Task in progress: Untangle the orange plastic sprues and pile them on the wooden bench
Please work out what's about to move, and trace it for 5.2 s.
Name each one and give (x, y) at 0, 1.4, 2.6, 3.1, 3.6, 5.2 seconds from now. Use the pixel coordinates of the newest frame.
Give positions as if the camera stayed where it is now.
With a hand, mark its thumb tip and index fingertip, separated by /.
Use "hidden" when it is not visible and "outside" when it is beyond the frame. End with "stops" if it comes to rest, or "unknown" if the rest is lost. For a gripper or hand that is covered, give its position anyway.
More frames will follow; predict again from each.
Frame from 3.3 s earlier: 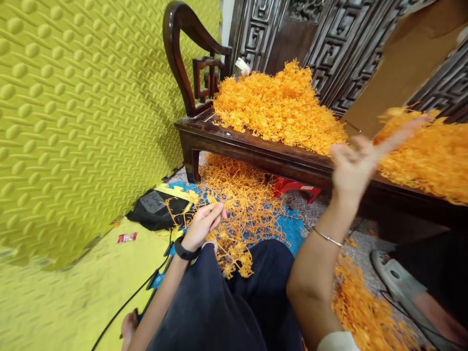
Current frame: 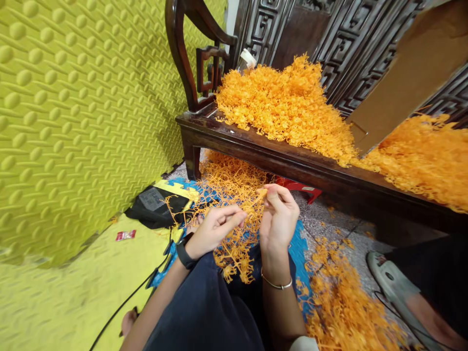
tangled bunch of orange plastic sprues: (235, 244) (250, 251) (237, 246) (254, 251) (231, 252) (234, 251)
orange plastic sprue: (261, 193) (386, 143) hidden hidden hidden hidden
orange plastic sprue: hidden hidden (264, 189) (310, 203) hidden hidden
left hand: (248, 214)/(243, 229) (235, 214)/(238, 227) (235, 214)/(223, 229) (241, 223)/(223, 241) (223, 214)/(213, 234) (225, 212)/(223, 229)
right hand: (271, 186)/(268, 188) (375, 159)/(358, 145) (268, 189)/(271, 186) (323, 194)/(316, 196) (308, 159)/(315, 144) (306, 171)/(321, 161)

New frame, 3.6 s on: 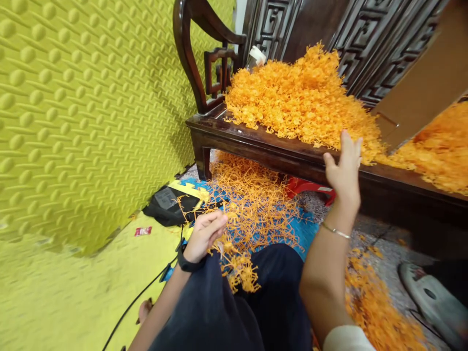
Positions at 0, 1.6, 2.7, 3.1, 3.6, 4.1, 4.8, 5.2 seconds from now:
tangled bunch of orange plastic sprues: (235, 253) (238, 253) (236, 242) (234, 238) (225, 242) (242, 233) (230, 205) (234, 212)
orange plastic sprue: hidden hidden hidden (239, 207) (313, 183) hidden hidden hidden
left hand: (228, 215)/(218, 234) (230, 213)/(228, 230) (235, 221)/(230, 231) (236, 221)/(232, 227) (227, 215)/(224, 228) (225, 209)/(227, 205) (235, 215)/(220, 185) (239, 218)/(232, 202)
right hand: (321, 157)/(329, 141) (319, 171)/(337, 159) (246, 210)/(236, 213) (238, 210)/(237, 210) (312, 183)/(309, 180) unknown

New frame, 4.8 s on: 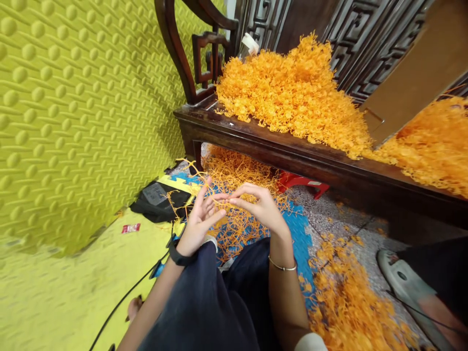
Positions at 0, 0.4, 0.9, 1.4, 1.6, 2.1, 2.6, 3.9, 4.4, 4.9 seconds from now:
tangled bunch of orange plastic sprues: (219, 200) (223, 207) (224, 203) (228, 205) (233, 202) (235, 202) (223, 208) (208, 191) (191, 199) (201, 199)
left hand: (224, 210)/(210, 179) (228, 213)/(222, 196) (226, 209)/(222, 198) (232, 211)/(230, 196) (235, 210)/(231, 196) (234, 214)/(228, 200) (220, 209)/(215, 195) (202, 206)/(194, 192) (197, 205)/(191, 195) (197, 202)/(197, 194)
right hand: (233, 200)/(230, 200) (233, 191)/(234, 189) (246, 184)/(258, 194) (243, 190)/(252, 202) (253, 187)/(263, 206) (273, 186)/(278, 206) unknown

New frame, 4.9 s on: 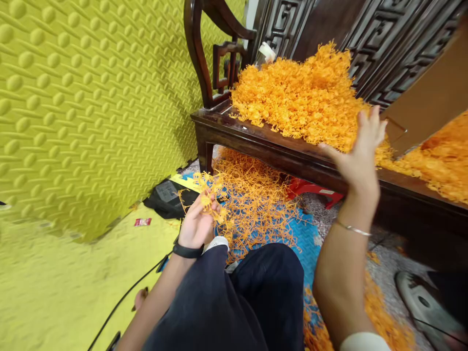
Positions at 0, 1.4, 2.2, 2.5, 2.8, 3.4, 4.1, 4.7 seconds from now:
tangled bunch of orange plastic sprues: (211, 198) (219, 204) (206, 201) (202, 200) (212, 206) (223, 205) (246, 212) (234, 212)
orange plastic sprue: hidden hidden (222, 213) (272, 202) hidden hidden hidden hidden
left hand: (207, 201)/(207, 193) (227, 208)/(222, 207) (206, 201)/(201, 210) (199, 197)/(196, 203) (217, 207)/(212, 211) (233, 217)/(229, 222) (243, 222)/(242, 229) (235, 215)/(231, 219)
right hand: (315, 150)/(346, 115) (235, 211)/(236, 212) (225, 211)/(225, 210) (273, 200)/(268, 196) unknown

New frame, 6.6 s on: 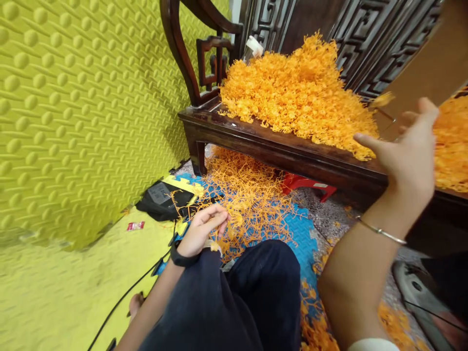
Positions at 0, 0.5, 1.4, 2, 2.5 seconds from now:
tangled bunch of orange plastic sprues: (230, 216) (226, 211) (231, 211) (217, 226) (198, 212)
left hand: (226, 213)/(226, 221) (227, 208)/(228, 208) (231, 215)/(230, 219) (213, 220)/(209, 226) (197, 204)/(195, 216)
right hand: (352, 132)/(379, 103) (231, 207)/(230, 196) (258, 193)/(250, 187) unknown

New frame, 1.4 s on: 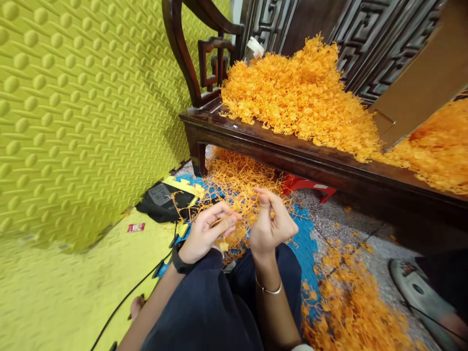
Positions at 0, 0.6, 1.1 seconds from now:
tangled bunch of orange plastic sprues: (235, 214) (222, 230) (203, 216)
left hand: (236, 218)/(234, 222) (218, 224)/(214, 229) (202, 208)/(199, 219)

